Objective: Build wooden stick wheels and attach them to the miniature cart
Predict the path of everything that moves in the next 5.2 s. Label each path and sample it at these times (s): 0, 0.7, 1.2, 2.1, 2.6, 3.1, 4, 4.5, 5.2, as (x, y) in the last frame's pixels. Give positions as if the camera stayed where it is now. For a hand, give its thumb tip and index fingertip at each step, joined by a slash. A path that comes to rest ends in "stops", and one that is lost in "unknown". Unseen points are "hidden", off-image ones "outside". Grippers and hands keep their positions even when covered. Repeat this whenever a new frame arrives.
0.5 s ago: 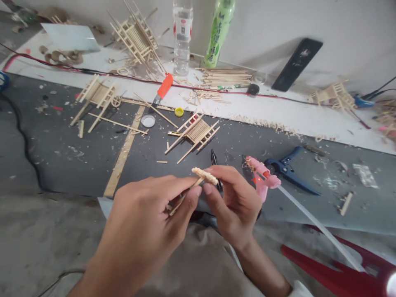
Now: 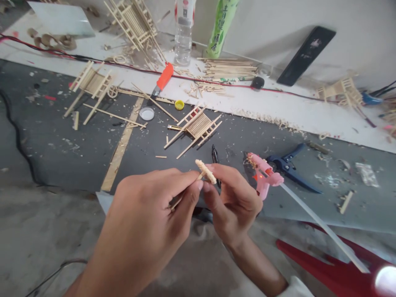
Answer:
wooden stick wheel: (206, 172) (206, 174) (207, 172) (202, 179) (215, 170) (194, 167) (196, 159) (189, 161) (181, 155)
wooden stick wheel with axle: (173, 205) (175, 205) (177, 198) (175, 195) (199, 192) (213, 190) (210, 183) (209, 179) (210, 171)
miniature wooden stick cart: (198, 126) (198, 126) (198, 126) (198, 126) (198, 126) (198, 126) (206, 115) (147, 126) (185, 160)
left hand: (200, 182)/(192, 203) (199, 184)/(199, 198) (201, 181)/(196, 197) (197, 185)/(207, 184) (214, 176)/(222, 179) (196, 119)/(193, 105) (203, 132)/(201, 93) (144, 137)/(151, 112) (173, 159)/(185, 157)
right hand: (202, 186)/(210, 170) (204, 186)/(207, 173) (204, 185)/(206, 172) (204, 191)/(204, 174) (202, 191)/(200, 186) (207, 181)/(203, 186) (207, 168)/(206, 172) (198, 172)/(198, 174) (199, 158)/(195, 161)

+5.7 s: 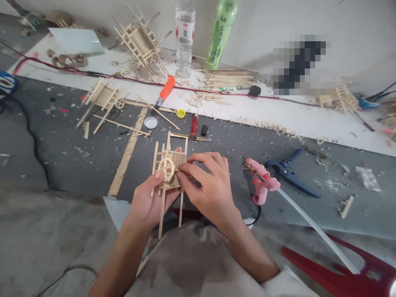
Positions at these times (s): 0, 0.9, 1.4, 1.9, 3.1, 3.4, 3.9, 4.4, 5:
wooden stick wheel: (166, 170) (100, 159) (105, 155) (109, 148) (111, 143) (106, 151) (109, 144) stops
miniature wooden stick cart: (171, 168) (80, 153) (90, 150) (93, 145) (97, 136) (85, 152) (92, 141) (61, 125) (191, 153)
left hand: (169, 167)/(178, 154) (108, 158)/(76, 129) (115, 156)/(84, 127) (110, 162)/(97, 142) (111, 152)/(102, 137) (96, 167)/(89, 150) (103, 156)/(97, 140) (81, 145)/(61, 120) (170, 155)/(166, 128)
right hand: (180, 169)/(179, 170) (205, 197)/(199, 192) (203, 200)/(197, 197) (207, 201)/(202, 198) (215, 201)/(210, 199) (213, 202)/(207, 201) (213, 202)/(207, 202) (203, 202)/(197, 201) (197, 191)/(194, 180)

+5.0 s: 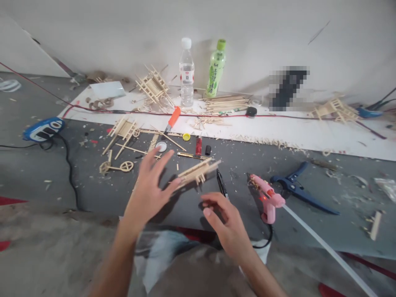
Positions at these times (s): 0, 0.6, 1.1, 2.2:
wooden stick wheel with axle: (104, 167) hidden hidden (104, 243)
miniature wooden stick cart: (197, 172) (205, 166) stops
left hand: (178, 175)/(175, 152) (116, 168)/(119, 158) (117, 172)/(123, 167) (110, 216)/(109, 204)
right hand: (204, 209)/(200, 198) (202, 194)/(206, 173) (152, 189)/(147, 184) (124, 166)/(125, 171)

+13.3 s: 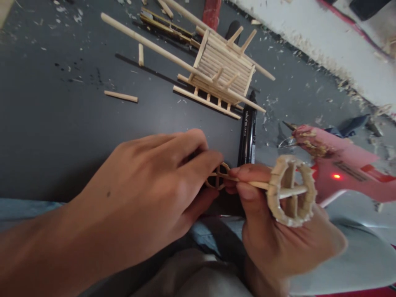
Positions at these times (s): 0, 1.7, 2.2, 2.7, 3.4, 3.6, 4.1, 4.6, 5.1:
wooden stick wheel: (218, 175) (225, 179) (222, 178) (224, 179) (225, 184) (223, 187) (223, 184) (223, 185) (221, 182)
wooden stick wheel with axle: (292, 191) (261, 179) (258, 183) (256, 176) (253, 163) (252, 164) stops
right hand: (239, 183)/(228, 178) (239, 182)/(229, 194) (237, 183)/(226, 188) (238, 180)/(223, 190) (242, 180)/(223, 183) (243, 180)/(224, 185) (241, 177)/(225, 186) (242, 177)/(224, 183) (241, 176)/(224, 180)

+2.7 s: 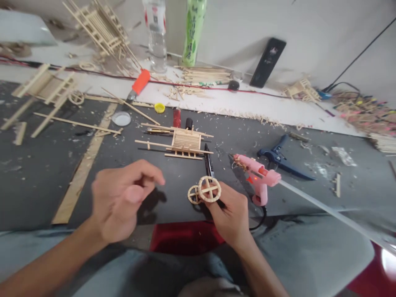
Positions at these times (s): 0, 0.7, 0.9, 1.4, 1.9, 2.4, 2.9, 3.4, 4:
left hand: (137, 184)/(155, 187) (185, 183)/(181, 186) (182, 185)/(178, 189) stops

